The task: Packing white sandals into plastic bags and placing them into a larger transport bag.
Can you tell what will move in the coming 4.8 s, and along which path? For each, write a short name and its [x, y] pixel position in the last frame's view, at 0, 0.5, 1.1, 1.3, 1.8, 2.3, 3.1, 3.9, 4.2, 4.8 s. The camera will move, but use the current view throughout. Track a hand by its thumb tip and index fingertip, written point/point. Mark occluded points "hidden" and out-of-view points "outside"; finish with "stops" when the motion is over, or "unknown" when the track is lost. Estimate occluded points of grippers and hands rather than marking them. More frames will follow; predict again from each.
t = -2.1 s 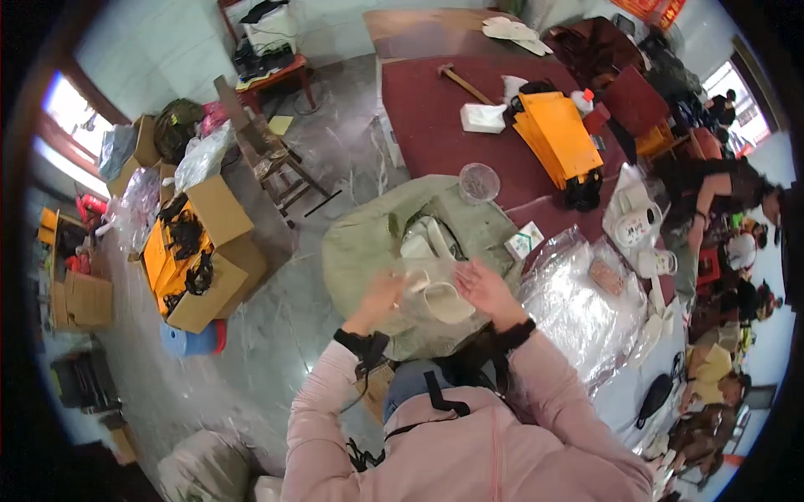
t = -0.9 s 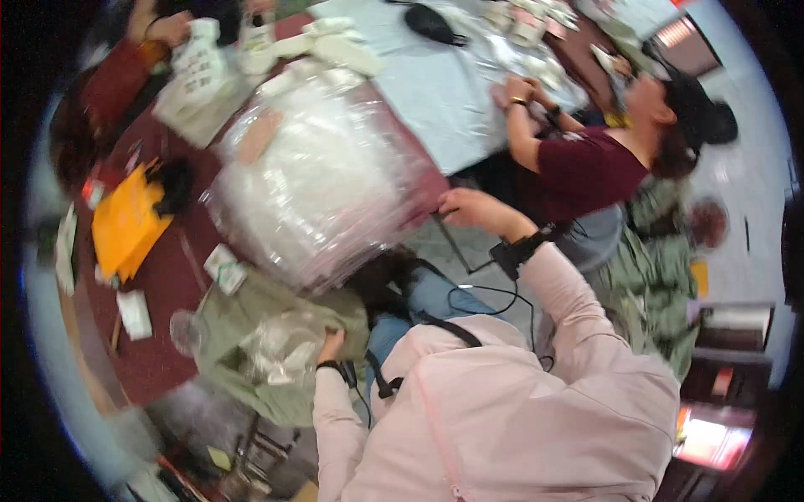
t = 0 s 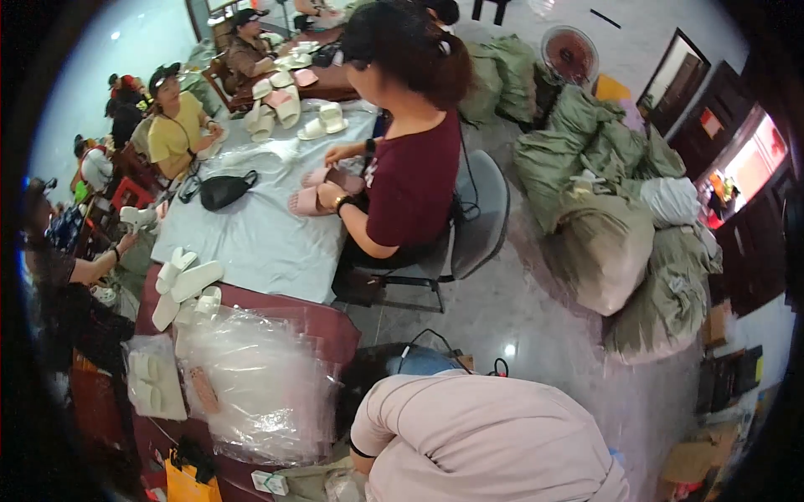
large green woven sack: [314, 483] outside [365, 493] [373, 498] [375, 496] [365, 494] outside stops
pair of pink sandals: [322, 191] [322, 191] [322, 191] [322, 191] [322, 191] [322, 191] [322, 191] [202, 255] [212, 257] [228, 252]
left hand: [368, 420]/[366, 422] [421, 446]/[420, 447] [458, 484]/[451, 487] [482, 497]/[484, 498] [478, 500]/outside [402, 487]/[384, 491] [301, 374]/[279, 366] [317, 383]/[296, 375] [316, 383]/[298, 375] [317, 389]/[302, 378]
right hand: [381, 455]/[373, 452] [407, 447]/[403, 446] [386, 419]/[382, 417] [388, 424]/[383, 422] [386, 424]/[387, 421] [377, 423]/[377, 419] [281, 307]/[273, 300] [247, 290]/[245, 289] [260, 292]/[254, 288] [263, 287]/[266, 281]

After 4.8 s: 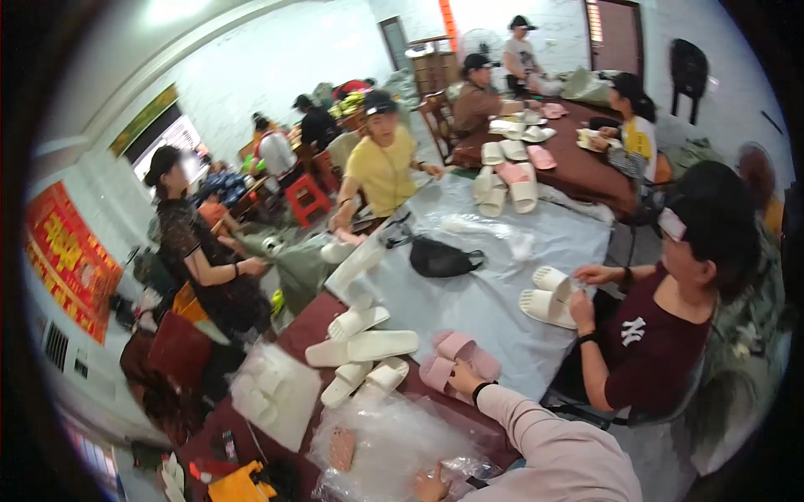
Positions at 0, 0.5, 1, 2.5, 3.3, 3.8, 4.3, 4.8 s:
pair of pink sandals: [457, 366] [443, 453] [442, 500] [461, 487] [449, 468] [429, 465] [395, 467] [391, 480]
left hand: [451, 483]/[440, 467] [449, 479]/[437, 470] [435, 480]/[430, 467] [408, 463]/[392, 458] [399, 479]/[388, 469] [430, 482]/[422, 467] [438, 489]/[432, 473] [360, 497]/[360, 489]
right hand: [449, 377]/[451, 370] [457, 451]/[443, 448] [457, 486]/[450, 487] [465, 481]/[455, 478] [463, 465]/[455, 463] [441, 484]/[432, 475] [416, 478]/[401, 472] [435, 468]/[420, 454]

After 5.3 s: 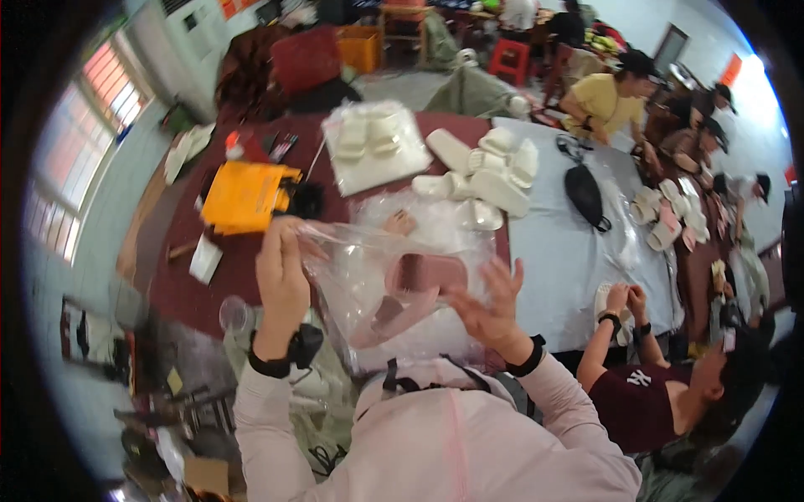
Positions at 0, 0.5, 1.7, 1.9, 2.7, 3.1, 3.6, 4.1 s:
large green woven sack: [301, 402] [301, 402] [301, 402] [301, 402] [301, 402] [319, 361] [338, 398] [303, 399]
pair of pink sandals: [410, 292] [226, 361] [291, 378] [283, 398] [300, 385] stops
clear plastic bag: [383, 282] [209, 371] [291, 378] [283, 398] [300, 385] stops
left hand: [287, 226]/[309, 232] [144, 384]/[158, 382] [308, 384]/[302, 380] [320, 397]/[319, 394] [342, 377]/[336, 382] [343, 370]/[332, 375] [369, 392]/[358, 393] [386, 434]/[371, 430]
right hand: [454, 304]/[456, 294] [434, 315]/[426, 293] [438, 316]/[430, 293] [432, 321]/[425, 296] [442, 347]/[446, 334] [442, 345]/[444, 334] [452, 346]/[443, 326] [462, 338]/[451, 319]

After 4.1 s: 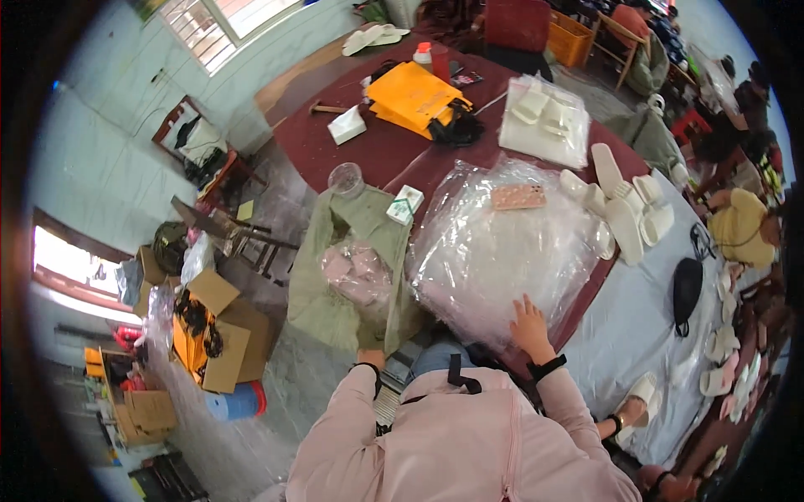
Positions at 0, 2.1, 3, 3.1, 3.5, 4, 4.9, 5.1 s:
large green woven sack: [352, 270] [353, 280] [364, 223] stops
phone in pink case: [518, 197] [518, 197] [518, 197] [514, 194] [518, 198] [514, 201] [484, 178] [493, 179]
left hand: [385, 362]/[376, 351] [281, 285]/[277, 283] [467, 199]/[467, 177] [490, 208]/[487, 188] [497, 221]/[503, 191] [504, 224]/[500, 197] [474, 198]/[470, 175] [480, 196]/[483, 176]
right hand: [511, 324]/[515, 301] [485, 330]/[494, 312] [493, 319]/[498, 300] [489, 322]/[495, 301] [493, 334]/[500, 315] [491, 338]/[502, 318] [490, 321]/[495, 312] [491, 324]/[497, 315]

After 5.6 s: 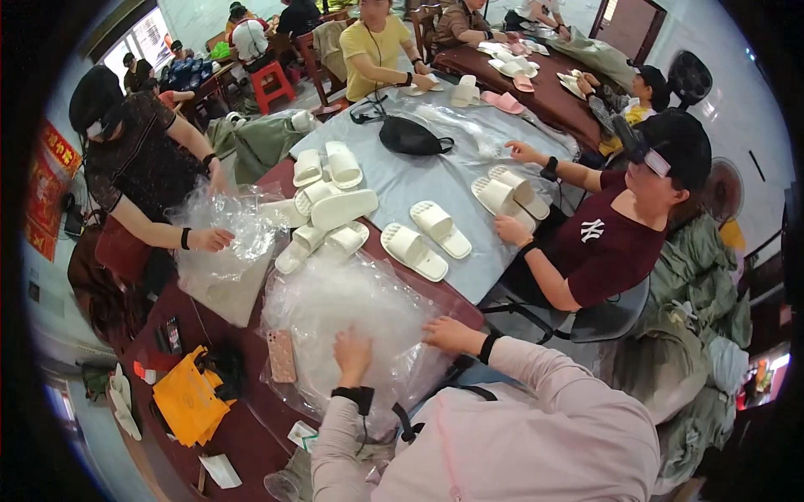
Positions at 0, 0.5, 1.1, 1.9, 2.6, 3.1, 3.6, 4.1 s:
pair of white sandals: [427, 240] [427, 240] [421, 242] [425, 342] [435, 353] [427, 345] [431, 320] [432, 303]
left hand: [369, 340]/[350, 322] [404, 350]/[389, 324] [411, 357]/[390, 340] [400, 356]/[390, 343] [372, 336]/[361, 324] [358, 317]/[354, 307] [373, 314]/[361, 305] [379, 319]/[370, 302]
right hand: [432, 346]/[425, 341] [437, 300]/[431, 288] [415, 256]/[418, 249] [442, 338]/[431, 338] [461, 350]/[446, 347] [453, 342]/[440, 341] [445, 340]/[441, 337] [444, 328]/[440, 321]

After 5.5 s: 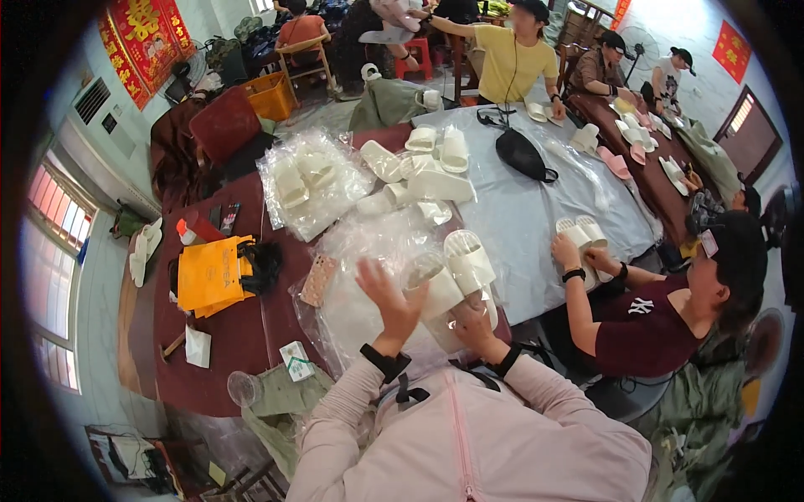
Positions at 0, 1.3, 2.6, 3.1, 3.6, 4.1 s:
pair of white sandals: [452, 284] [303, 377] [301, 445] [310, 429] [307, 433] [305, 423]
clear plastic bag: [415, 270] [305, 388] [311, 445] [321, 431] [319, 434] [315, 425]
left hand: [431, 287]/[400, 261] [346, 409]/[350, 408] [297, 461]/[295, 453] [301, 421]/[308, 421] [286, 430]/[287, 429] [284, 422]/[283, 420]
right hand: [452, 321]/[450, 309] [395, 403]/[356, 389] [425, 325]/[410, 305] [430, 334]/[417, 311] [438, 348]/[426, 325] [450, 348]/[438, 324]

